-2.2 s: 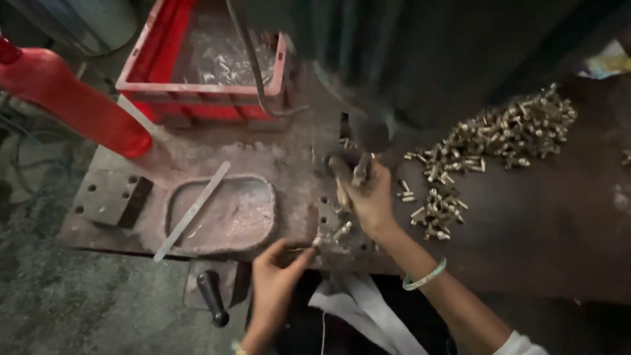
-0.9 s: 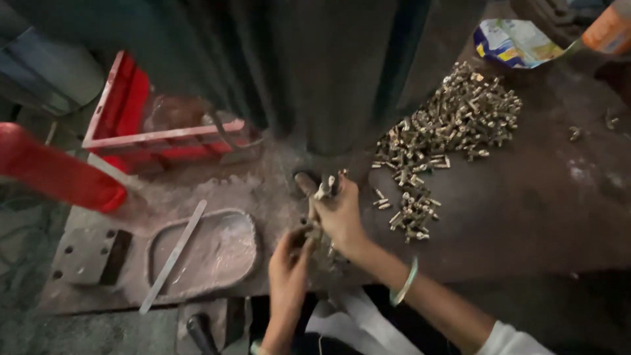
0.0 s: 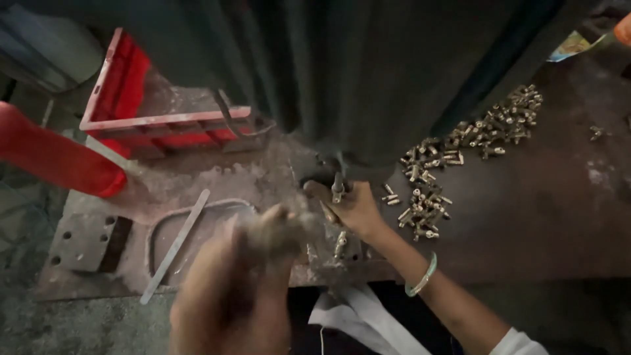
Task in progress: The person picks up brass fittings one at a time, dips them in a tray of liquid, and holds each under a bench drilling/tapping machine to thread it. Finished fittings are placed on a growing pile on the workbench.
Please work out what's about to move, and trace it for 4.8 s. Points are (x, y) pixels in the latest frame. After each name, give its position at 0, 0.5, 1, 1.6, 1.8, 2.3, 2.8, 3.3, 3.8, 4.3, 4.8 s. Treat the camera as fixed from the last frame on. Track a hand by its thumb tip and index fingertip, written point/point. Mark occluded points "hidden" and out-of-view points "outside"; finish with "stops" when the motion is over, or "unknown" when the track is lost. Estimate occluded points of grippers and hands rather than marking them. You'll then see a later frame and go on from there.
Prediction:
brass valve fitting: (338, 187) (336, 226) hidden hidden hidden hidden hidden hidden hidden hidden hidden
brass valve fitting: (286, 225) (313, 250) (256, 249) (340, 199) (327, 205) (328, 203) (321, 189) (324, 193) (332, 187) stops
brass valve fitting: hidden hidden hidden hidden hidden hidden hidden (368, 257) (332, 247) (286, 251) (236, 256)
dark holding tool: (335, 196) (342, 231) (359, 236) (343, 202) (340, 199) (333, 193) (324, 185) (319, 193) (328, 186) (328, 193) (331, 188)
left hand: (312, 223)/(298, 194) (335, 243)/(325, 224) (272, 242)/(271, 218) (320, 244)/(301, 215) (337, 280)/(324, 252) (329, 253)/(316, 220) (397, 226)/(395, 211) (366, 273)/(360, 256) (329, 263)/(326, 240) (385, 276)/(384, 259) (244, 257)/(242, 245)
right hand: (315, 193)/(324, 202) (349, 233)/(348, 211) (357, 256)/(353, 249) (325, 198)/(333, 194) (318, 202)/(322, 194) (310, 201)/(320, 179) (301, 191)/(310, 193) (293, 205)/(296, 202) (303, 196)/(311, 199) (305, 195)/(318, 201) (304, 186)/(323, 204)

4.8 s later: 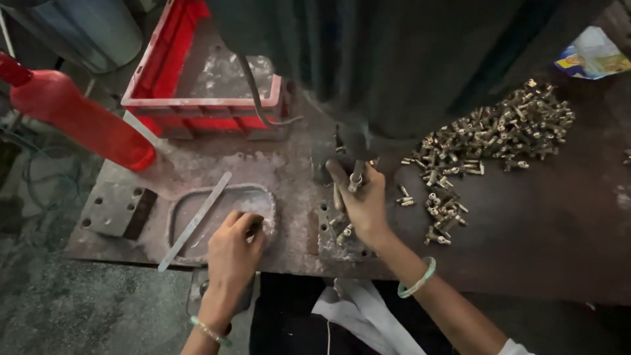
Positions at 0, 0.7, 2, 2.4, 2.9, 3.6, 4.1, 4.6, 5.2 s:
brass valve fitting: (356, 177) (354, 180) (355, 180) (354, 183) (357, 222) hidden hidden hidden hidden
brass valve fitting: (254, 229) (323, 256) (315, 232) (313, 200) (334, 242) (346, 198) (351, 192) (346, 180) (348, 177)
dark holding tool: (355, 175) (352, 177) (356, 183) (357, 187) (362, 222) (363, 204) (373, 195) (365, 182) (365, 184)
left hand: (261, 231)/(260, 220) (320, 265)/(318, 255) (319, 244)/(315, 229) (321, 217)/(305, 182) (354, 243)/(348, 224) (349, 220)/(342, 196) (354, 244)/(361, 228) (443, 201)/(428, 191) (393, 218)/(397, 198)
right hand: (329, 169)/(345, 189) (327, 169)/(335, 183) (331, 171)/(351, 191) (331, 188)/(342, 195) (373, 250)/(372, 223) (351, 218)/(347, 202) (359, 199)/(355, 192) (349, 195)/(346, 187) (352, 190)/(352, 179)

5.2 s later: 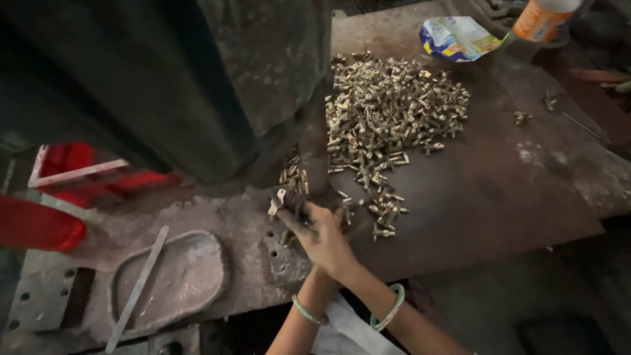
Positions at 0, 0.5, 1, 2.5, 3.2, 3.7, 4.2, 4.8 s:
brass valve fitting: (277, 202) (281, 201) (280, 202) (280, 201) (282, 202) (285, 197) (284, 207) (287, 245)
brass valve fitting: (347, 210) (330, 262) hidden (228, 272) (267, 276) (274, 243) (235, 238) (272, 275)
dark holding tool: (295, 204) (297, 194) (297, 194) (298, 200) (302, 209) (302, 202) (306, 218) (321, 261)
left hand: (342, 225)/(341, 206) (323, 270)/(321, 249) (317, 263)/(317, 247) (227, 288)/(227, 277) (278, 273)/(274, 264) (280, 260)/(272, 241) (246, 256)/(227, 234) (287, 272)/(282, 253)
right hand: (283, 214)/(283, 202) (291, 213)/(280, 208) (291, 213)/(281, 206) (284, 217)/(279, 214) (286, 218)/(282, 214) (287, 213)/(282, 212) (292, 221)/(286, 216) (317, 269)/(320, 257)

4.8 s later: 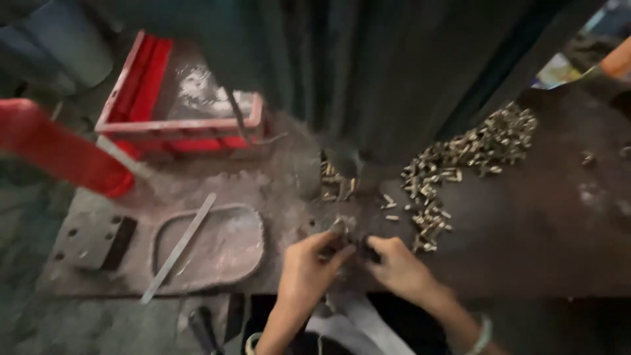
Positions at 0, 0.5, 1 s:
brass valve fitting: (326, 252) (346, 223) (355, 180)
dark holding tool: (368, 250) (366, 227) (371, 189)
left hand: (342, 253)/(339, 234) (316, 237)/(316, 215) (346, 212)/(341, 188)
right hand: (363, 258)/(367, 247) (360, 241)/(357, 225) (357, 201)/(354, 191)

